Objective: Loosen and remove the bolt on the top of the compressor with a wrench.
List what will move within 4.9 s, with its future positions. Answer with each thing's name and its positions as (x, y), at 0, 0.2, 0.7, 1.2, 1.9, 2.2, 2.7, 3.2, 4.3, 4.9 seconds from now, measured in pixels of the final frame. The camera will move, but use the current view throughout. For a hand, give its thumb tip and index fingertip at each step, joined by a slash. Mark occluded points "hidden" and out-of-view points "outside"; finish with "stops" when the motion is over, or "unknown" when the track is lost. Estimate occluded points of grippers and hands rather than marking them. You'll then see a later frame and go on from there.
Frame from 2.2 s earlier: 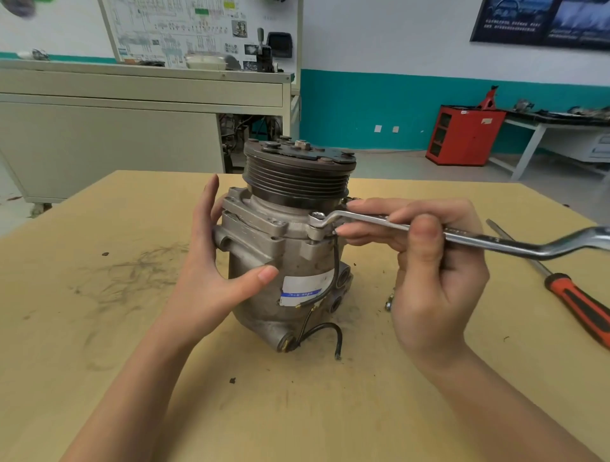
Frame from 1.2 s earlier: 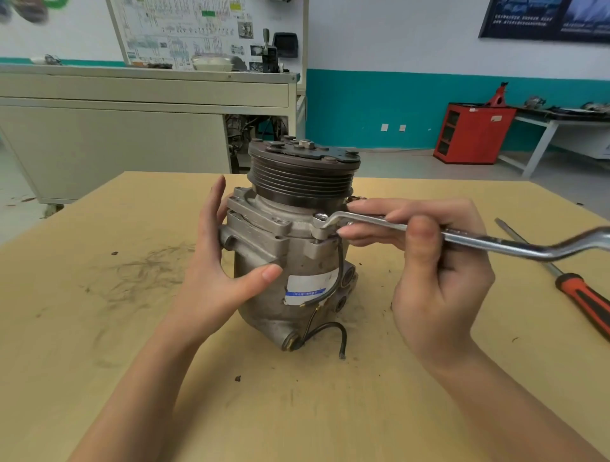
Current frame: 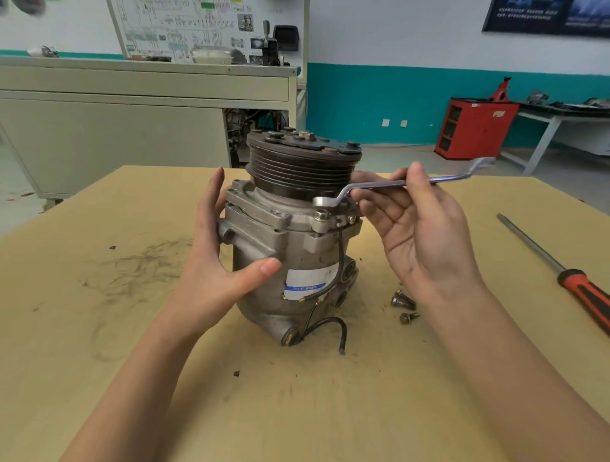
silver offset ring wrench: (408, 182) (454, 193) (401, 189) (446, 216) (419, 180) (442, 213) (428, 187) (452, 192) (438, 201) (445, 209)
right hand: (410, 165)/(388, 180) (432, 167)/(408, 184) (400, 174)/(377, 185) (417, 187)/(406, 193) (422, 160)/(391, 175) (414, 181)/(402, 193) (414, 166)/(386, 182) (468, 159)/(405, 181) (443, 173)/(393, 184) (424, 176)/(377, 187)

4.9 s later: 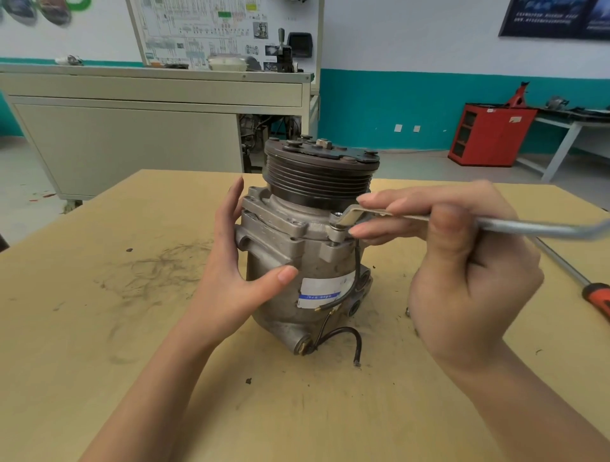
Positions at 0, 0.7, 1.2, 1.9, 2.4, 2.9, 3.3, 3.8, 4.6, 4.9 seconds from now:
silver offset ring wrench: (472, 223) (430, 204) (465, 204) (443, 190) (451, 232) (426, 187) (462, 218) (414, 195) (461, 237) (457, 234)
right hand: (450, 188)/(398, 198) (434, 190)/(414, 199) (484, 173)/(428, 188) (458, 168)/(420, 183) (454, 204)/(415, 210) (438, 165)/(411, 180) (458, 192)/(426, 194) (421, 177)/(398, 188) (449, 203)/(437, 211) (461, 204)/(445, 209)

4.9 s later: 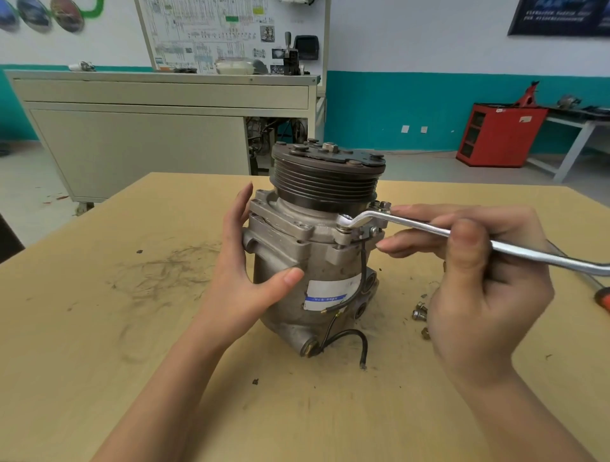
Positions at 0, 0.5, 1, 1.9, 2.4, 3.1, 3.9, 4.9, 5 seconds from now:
silver offset ring wrench: (462, 238) (464, 268) (447, 216) (476, 250) (460, 215) (470, 249) (490, 203) (434, 209) (414, 208)
left hand: (305, 266)/(255, 179) (303, 267)/(254, 180) (304, 266)/(252, 182) (305, 268)/(255, 180) (304, 268)/(252, 179) (305, 271)/(252, 179) (305, 272)/(253, 179) (301, 271)/(244, 178) (302, 272)/(240, 177)
right hand: (466, 208)/(451, 213) (436, 225)/(403, 224) (451, 193)/(423, 205) (446, 205)/(412, 200) (459, 189)/(429, 201) (447, 212)/(414, 203) (492, 172)/(441, 190) (436, 189)/(410, 200) (421, 192)/(405, 200)

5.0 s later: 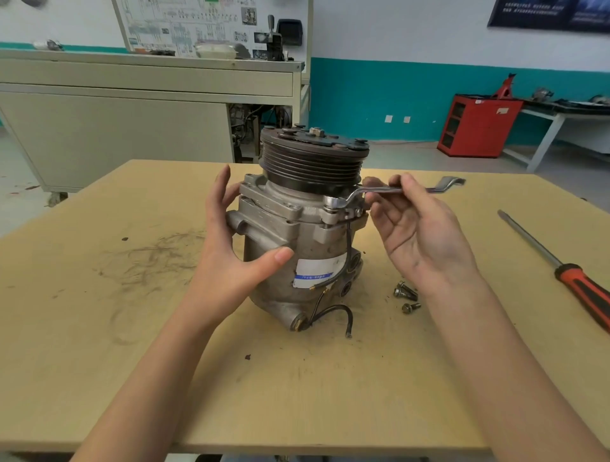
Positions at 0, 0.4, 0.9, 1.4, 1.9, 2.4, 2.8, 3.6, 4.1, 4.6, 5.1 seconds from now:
silver offset ring wrench: (396, 190) (453, 192) (397, 181) (445, 196) (418, 176) (453, 205) (439, 171) (448, 167) (448, 192) (452, 186) (449, 222)
left hand: (293, 249)/(230, 160) (291, 258)/(245, 183) (288, 253)/(248, 188) (288, 254)/(246, 185) (290, 253)/(246, 184) (291, 251)/(244, 179) (292, 249)/(240, 176) (291, 249)/(235, 171) (299, 254)/(238, 168) (295, 251)/(243, 168) (295, 248)/(244, 169)
right hand: (403, 175)/(388, 182) (460, 164)/(415, 181) (404, 167)/(388, 176) (448, 167)/(425, 183) (428, 155)/(403, 169) (442, 171)/(419, 189) (450, 147)/(417, 166) (458, 144)/(423, 162) (438, 168)/(408, 183) (445, 153)/(412, 170) (431, 189)/(409, 189)

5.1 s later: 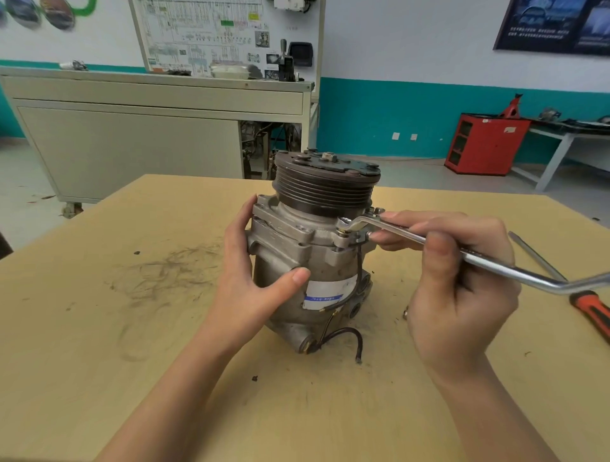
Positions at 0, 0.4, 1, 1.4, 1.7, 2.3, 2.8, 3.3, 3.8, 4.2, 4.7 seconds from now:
silver offset ring wrench: (462, 254) (439, 199) (475, 226) (406, 205) (470, 203) (408, 202) (468, 236) (403, 203) (488, 239) (403, 205) (480, 253)
right hand: (444, 221)/(421, 220) (433, 181)/(405, 196) (440, 197)/(409, 205) (410, 189)/(393, 200) (449, 181)/(422, 194) (412, 184)/(392, 197) (432, 210)/(409, 204) (408, 187)/(403, 185) (467, 211)/(462, 212) (417, 188)/(404, 194) (462, 218)/(433, 212)

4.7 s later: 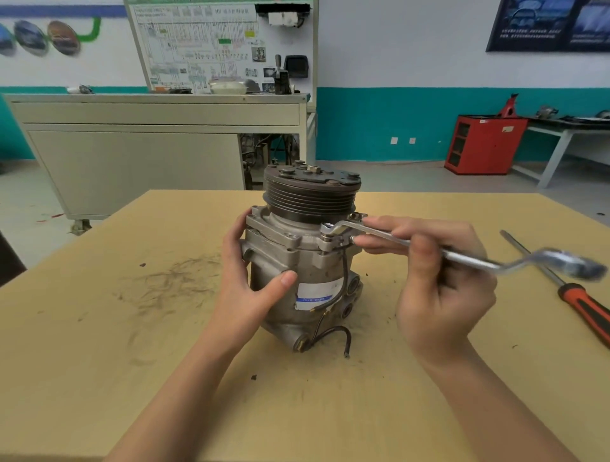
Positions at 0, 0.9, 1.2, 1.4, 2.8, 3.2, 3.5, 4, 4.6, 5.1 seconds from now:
silver offset ring wrench: (438, 251) (441, 239) (411, 215) (390, 210) (436, 248) (384, 212) (454, 197) (434, 221) (440, 228) (414, 206)
right hand: (420, 221)/(398, 217) (428, 212)/(403, 215) (421, 195)/(396, 208) (409, 195)/(390, 203) (419, 222)/(390, 218) (396, 195)/(382, 205) (458, 173)/(422, 190) (431, 196)/(406, 210) (423, 201)/(399, 211) (419, 185)/(396, 199)

